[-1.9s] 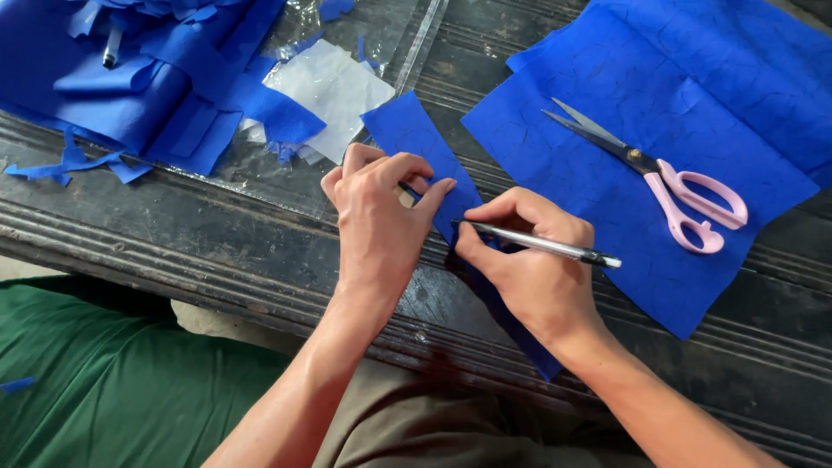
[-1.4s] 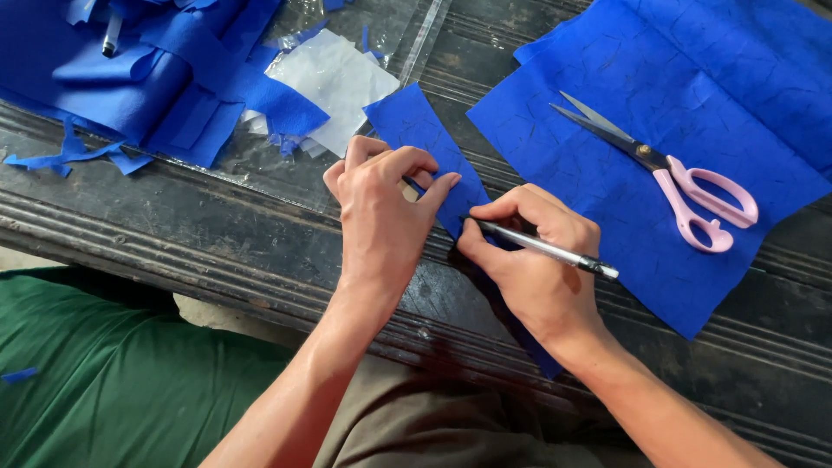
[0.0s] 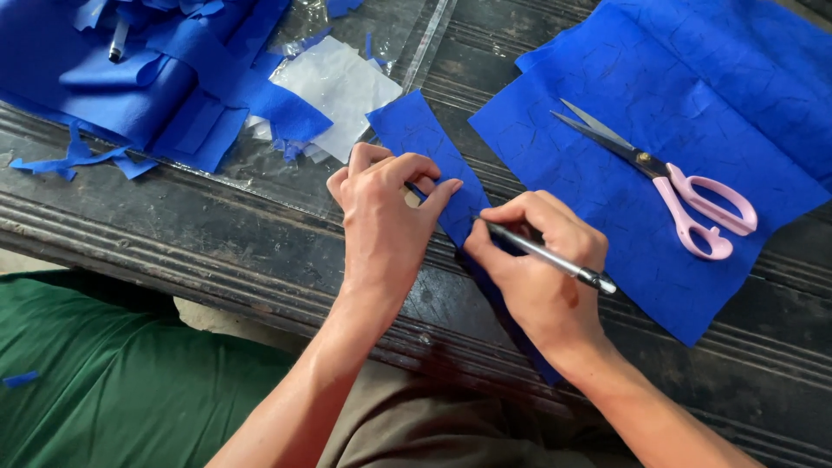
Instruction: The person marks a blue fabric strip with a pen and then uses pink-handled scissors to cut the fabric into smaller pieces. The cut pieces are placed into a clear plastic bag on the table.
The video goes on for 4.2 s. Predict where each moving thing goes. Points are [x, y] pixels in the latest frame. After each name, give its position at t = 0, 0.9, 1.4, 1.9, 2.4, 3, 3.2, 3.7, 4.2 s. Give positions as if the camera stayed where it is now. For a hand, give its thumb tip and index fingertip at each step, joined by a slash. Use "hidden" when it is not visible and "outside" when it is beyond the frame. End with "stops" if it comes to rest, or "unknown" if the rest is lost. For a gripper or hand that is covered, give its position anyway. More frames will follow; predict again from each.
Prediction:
silver and black pen: [543, 254] [587, 179] [541, 208] [542, 208] [610, 142] [764, 115] [725, 179] [594, 195] [621, 222]
blue fabric strip: [464, 221] [478, 240] [480, 251] [479, 255] [481, 242] [512, 237] [516, 234] [501, 237] [498, 179]
left hand: [461, 187]/[438, 180] [462, 190]/[444, 182] [461, 191]/[444, 179] [462, 190]/[444, 181] [468, 186]/[448, 173] [501, 158]/[463, 197] [508, 160]/[463, 191] [501, 185]/[479, 159] [510, 116]/[486, 111]
right hand: [481, 218]/[488, 222] [486, 192]/[496, 191] [464, 221]/[470, 213] [464, 225]/[468, 218] [630, 94]/[603, 117] [740, 53]/[718, 87] [620, 147]/[617, 132] [571, 191]/[545, 140] [622, 181]/[560, 134]

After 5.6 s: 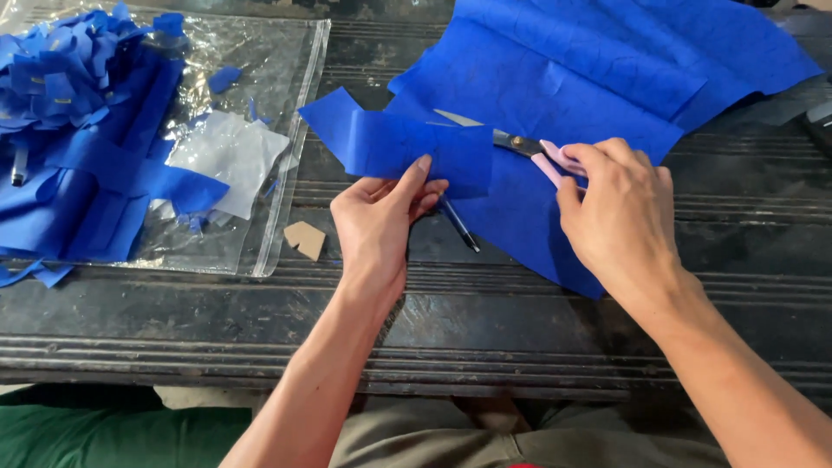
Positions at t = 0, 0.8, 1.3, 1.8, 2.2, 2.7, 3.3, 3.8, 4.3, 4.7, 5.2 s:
pink-handled scissors: [538, 149] [541, 158] [524, 152] [532, 173] [512, 187] [505, 195] [503, 200] [499, 209] [490, 226] [487, 234] [519, 216]
blue fabric strip: [397, 143] [391, 134] [400, 111] [401, 119] [399, 95] [403, 115] [403, 126] [400, 142] [390, 158] [387, 162] [382, 144]
left hand: [429, 158]/[430, 174] [424, 141]/[424, 154] [431, 121]/[434, 130] [434, 126]/[435, 132] [455, 105]/[450, 111] [474, 120]/[467, 125] [473, 130]/[468, 135] [467, 144]/[464, 149] [457, 163]/[454, 171] [452, 168]/[444, 185] [448, 149]/[444, 150]
right hand: [568, 179]/[567, 152] [582, 204]/[577, 173] [486, 221]/[512, 219] [498, 201]/[526, 243] [486, 219]/[512, 260] [483, 218]/[493, 244] [477, 226]/[511, 263] [475, 232]/[527, 267] [471, 248]/[529, 275] [470, 251]/[525, 280] [500, 235]/[548, 269]

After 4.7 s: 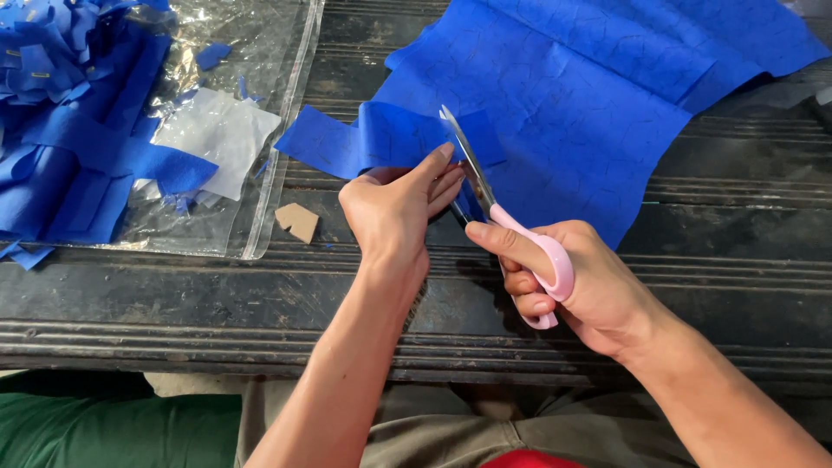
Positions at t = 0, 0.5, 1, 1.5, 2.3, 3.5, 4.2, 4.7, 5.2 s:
pink-handled scissors: [490, 205] [521, 184] [546, 74] [554, 89] [580, 69] [517, 148] [518, 152] [514, 159] [510, 166]
blue fabric strip: [383, 137] [378, 117] [415, 139] [414, 132] [424, 127] [422, 38] [426, 58] [427, 73] [425, 82]
left hand: [452, 143]/[443, 162] [448, 122]/[444, 125] [494, 151]/[471, 191] [460, 136]/[473, 179] [477, 138]/[473, 178] [471, 42]/[470, 71] [479, 63]/[481, 98] [473, 78]/[469, 114] [466, 88]/[466, 116]
right hand: [470, 230]/[527, 261] [502, 213]/[552, 249] [499, 138]/[509, 137] [502, 148]/[521, 148] [534, 148]/[540, 134] [493, 196]/[504, 225] [492, 191]/[499, 214] [489, 195]/[509, 225] [487, 202]/[522, 229]

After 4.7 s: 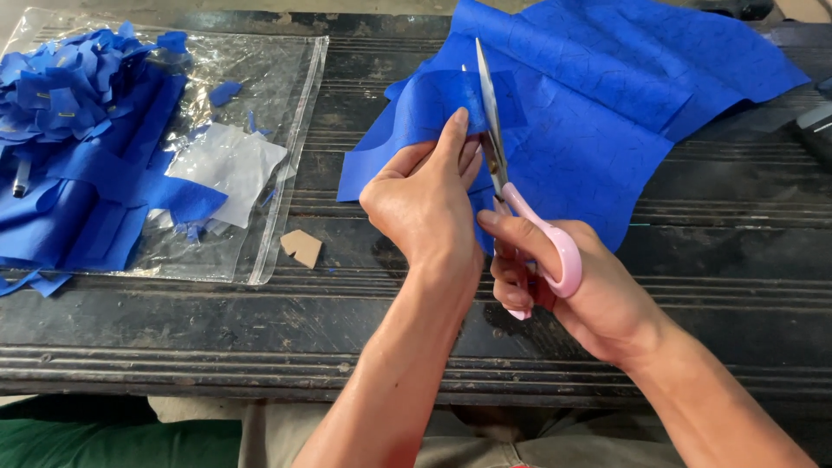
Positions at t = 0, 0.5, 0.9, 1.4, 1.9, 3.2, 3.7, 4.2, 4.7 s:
pink-handled scissors: [502, 185] [499, 191] [496, 193] [485, 204] [510, 175] [496, 182] [490, 177] [492, 184] [490, 192]
blue fabric strip: [419, 108] [417, 116] [416, 122] [394, 151] [385, 144] [385, 80] [405, 101] [407, 109] [408, 119]
left hand: [461, 112]/[459, 144] [456, 120]/[457, 146] [456, 124]/[454, 153] [445, 143]/[442, 175] [440, 135]/[436, 152] [413, 84]/[416, 114] [452, 95]/[451, 132] [452, 104]/[455, 140] [452, 113]/[451, 150]
right hand: [480, 218]/[500, 246] [478, 225]/[512, 250] [476, 226]/[519, 257] [466, 233]/[500, 256] [483, 205]/[513, 241] [477, 219]/[490, 248] [468, 207]/[487, 252] [473, 211]/[490, 247] [472, 212]/[503, 257]

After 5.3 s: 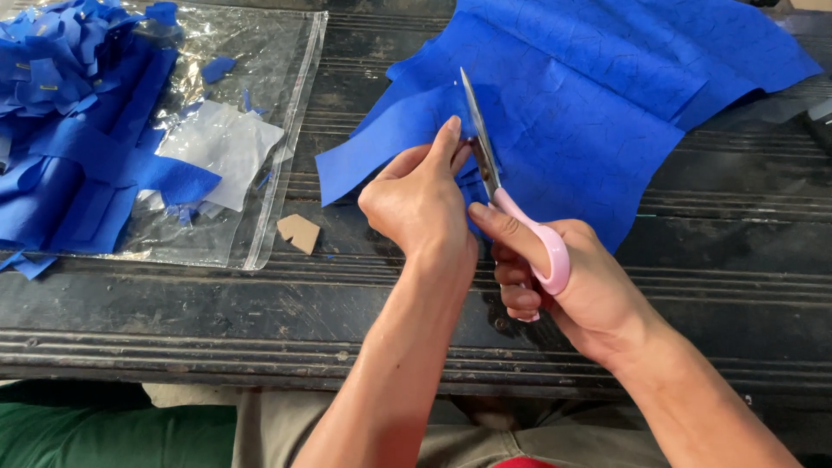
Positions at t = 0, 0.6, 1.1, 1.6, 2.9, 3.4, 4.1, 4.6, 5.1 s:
pink-handled scissors: [494, 190] [490, 199] [522, 172] [541, 78] [519, 162] [522, 165] [511, 179] [506, 187] [528, 168]
blue fabric strip: [400, 130] [392, 147] [369, 139] [417, 129] [440, 77] [442, 83] [429, 101] [419, 115] [397, 118]
left hand: [458, 120]/[452, 147] [452, 138]/[446, 165] [427, 127]/[426, 144] [477, 124]/[474, 154] [479, 77]/[480, 103] [483, 85]/[481, 109] [472, 103]/[466, 130] [461, 114]/[459, 138] [440, 116]/[439, 136]
right hand: [471, 212]/[509, 243] [469, 224]/[498, 248] [498, 189]/[519, 212] [494, 127]/[498, 156] [505, 178]/[517, 225] [505, 179]/[526, 231] [487, 201]/[528, 243] [486, 208]/[532, 250] [509, 183]/[532, 222]

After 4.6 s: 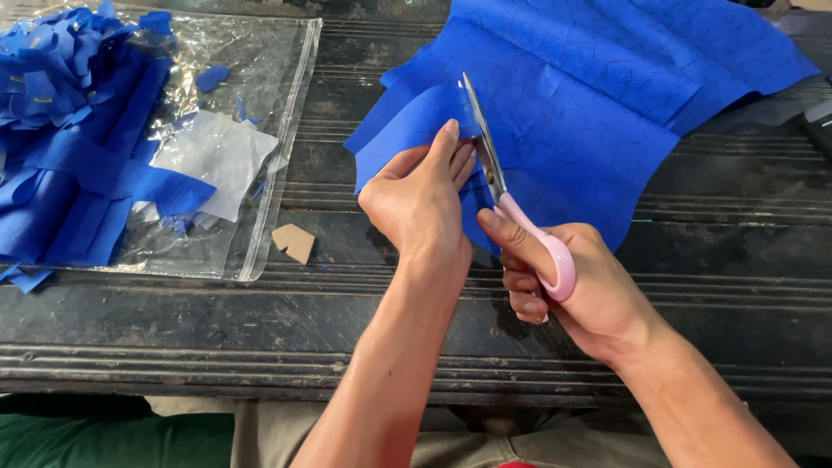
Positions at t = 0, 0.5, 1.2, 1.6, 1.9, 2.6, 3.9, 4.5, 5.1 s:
pink-handled scissors: [499, 195] [520, 177] [562, 73] [525, 165] [502, 187] [503, 187] [485, 213] [484, 207] [488, 200]
blue fabric strip: [411, 124] [389, 128] [433, 127] [386, 68] [396, 70] [423, 94] [406, 142] [403, 145] [408, 154]
left hand: [453, 123]/[451, 146] [432, 125]/[431, 144] [440, 128]/[443, 150] [414, 76]/[427, 95] [431, 80]/[434, 96] [454, 100]/[454, 113] [440, 139]/[440, 161] [440, 143]/[438, 161] [447, 149]/[447, 170]
right hand: [479, 217]/[525, 258] [501, 192]/[525, 230] [503, 139]/[509, 132] [504, 182]/[501, 234] [496, 203]/[490, 273] [493, 202]/[505, 263] [470, 231]/[515, 285] [479, 211]/[515, 281] [476, 212]/[528, 270]

